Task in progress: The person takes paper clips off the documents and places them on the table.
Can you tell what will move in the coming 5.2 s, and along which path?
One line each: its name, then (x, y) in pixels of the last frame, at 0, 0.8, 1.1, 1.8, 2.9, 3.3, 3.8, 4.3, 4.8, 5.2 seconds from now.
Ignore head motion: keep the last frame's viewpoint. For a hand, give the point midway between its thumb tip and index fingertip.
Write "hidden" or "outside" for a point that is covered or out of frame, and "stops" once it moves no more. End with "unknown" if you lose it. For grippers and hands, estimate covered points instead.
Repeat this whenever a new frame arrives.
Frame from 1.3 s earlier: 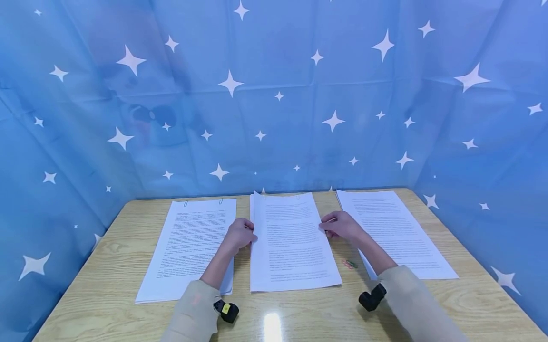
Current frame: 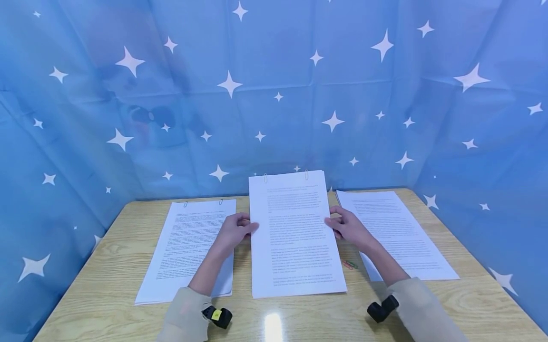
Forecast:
stack of printed white pages: (293, 233) (285, 233) (282, 232) (280, 235) (277, 247) (277, 247) (278, 243) (277, 240) stops
yellow paper clip: (307, 176) (302, 170) (304, 168) (310, 173) (323, 201) (333, 197) (345, 199) (341, 220) (344, 242) (348, 256)
yellow paper clip: (265, 179) (256, 173) (255, 172) (255, 180) (264, 197) (263, 194) (259, 187) (256, 184) stops
left hand: (263, 223) (259, 228) (254, 229) (252, 225) stops
right hand: (332, 219) (327, 218) (327, 219) (328, 208) (333, 207) (345, 201) (357, 200) (349, 219) (351, 241) (356, 254)

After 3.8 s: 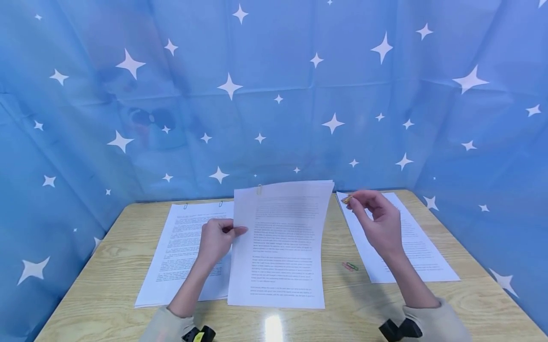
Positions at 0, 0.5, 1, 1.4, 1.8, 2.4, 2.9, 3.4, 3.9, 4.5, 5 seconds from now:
yellow paper clip: (346, 200) (342, 222) (345, 243) (349, 257) (352, 269) (355, 273) stops
right hand: (358, 201) (350, 221) (352, 242) (357, 255) (360, 267) (362, 266) (358, 243) (346, 217) (332, 203) (314, 194) (290, 193)

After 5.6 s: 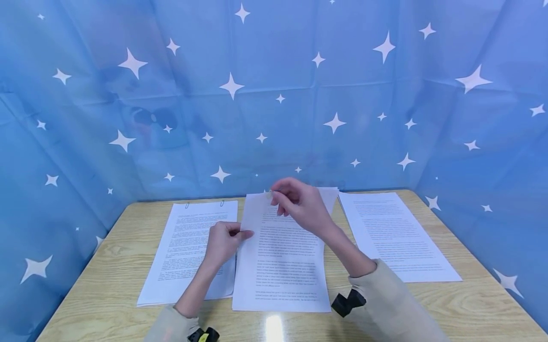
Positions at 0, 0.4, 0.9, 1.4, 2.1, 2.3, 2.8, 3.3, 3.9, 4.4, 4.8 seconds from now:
yellow paper clip: (268, 196) (270, 200) (278, 193) (296, 202) (327, 218) (334, 227) (342, 243) (347, 261) (350, 271) (354, 277) (354, 277)
right hand: (278, 194) (278, 197) (286, 194) (304, 199) (334, 215) (341, 224) (349, 242) (355, 260) (359, 270) (361, 254) (353, 236)

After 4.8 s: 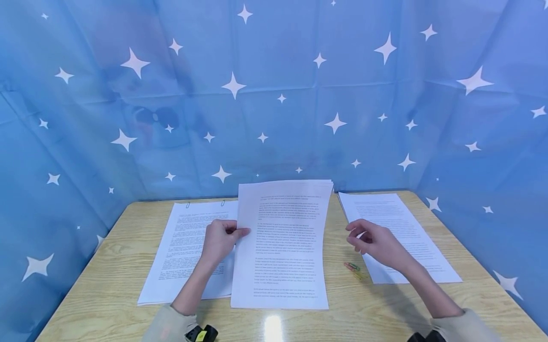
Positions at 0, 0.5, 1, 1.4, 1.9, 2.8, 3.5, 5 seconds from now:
stack of printed white pages: (280, 243) (281, 242) (282, 240) (284, 235) (286, 232) (294, 236) stops
left hand: (255, 230) (255, 230) (256, 230) (257, 229) (257, 224) (265, 227) (265, 226) (246, 227)
right hand: (354, 237) (335, 224) (332, 232) (333, 227) (333, 223) (334, 224) (333, 226) (326, 214)

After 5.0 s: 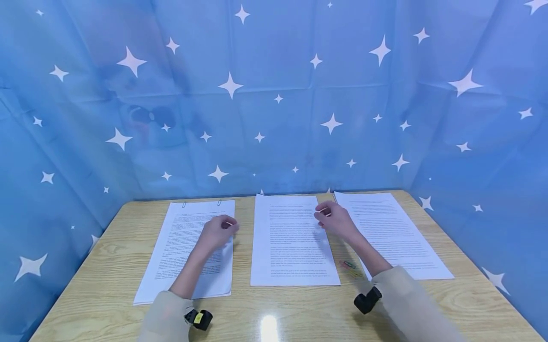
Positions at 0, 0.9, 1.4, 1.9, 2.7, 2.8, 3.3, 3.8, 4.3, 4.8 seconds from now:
stack of printed white pages with green clips: (190, 249) (190, 249) (190, 249) (193, 250) (194, 251) (194, 249) (198, 246) (212, 242) (235, 242) (256, 239)
green paper clip: (218, 202) (218, 202) (218, 202) (218, 203) (217, 201) (217, 196) (225, 192) (237, 182) (254, 177) (274, 173)
left hand: (243, 226) (210, 235) (178, 238) (162, 246) (162, 247) (161, 246) (165, 243) (181, 236) (208, 237) (228, 237)
right hand: (323, 213) (274, 227) (252, 238) (243, 237) (238, 241) (238, 240) (243, 235) (257, 232) (280, 229) (302, 227)

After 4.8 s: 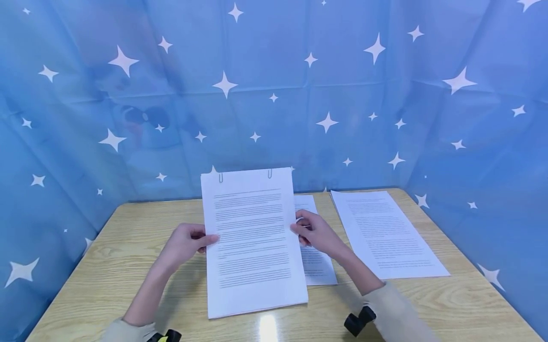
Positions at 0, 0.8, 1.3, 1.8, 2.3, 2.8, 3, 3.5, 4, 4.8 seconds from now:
stack of printed white pages with green clips: (253, 239) (271, 234) (274, 244) (272, 253) (271, 256) (268, 251) (267, 250) (266, 246) (265, 242) (265, 241)
green paper clip: (270, 173) (294, 172) (309, 189) (315, 201) (316, 205) (333, 194) (337, 195) (336, 209) (336, 228) (338, 259)
left hand: (224, 237) (243, 231) (244, 233) (246, 236) (246, 237) (243, 236) (242, 236) (240, 234) stops
right hand: (298, 227) (314, 214) (327, 198) (329, 201) (328, 204) (347, 193) (350, 193) (347, 206) (344, 227) (346, 256)

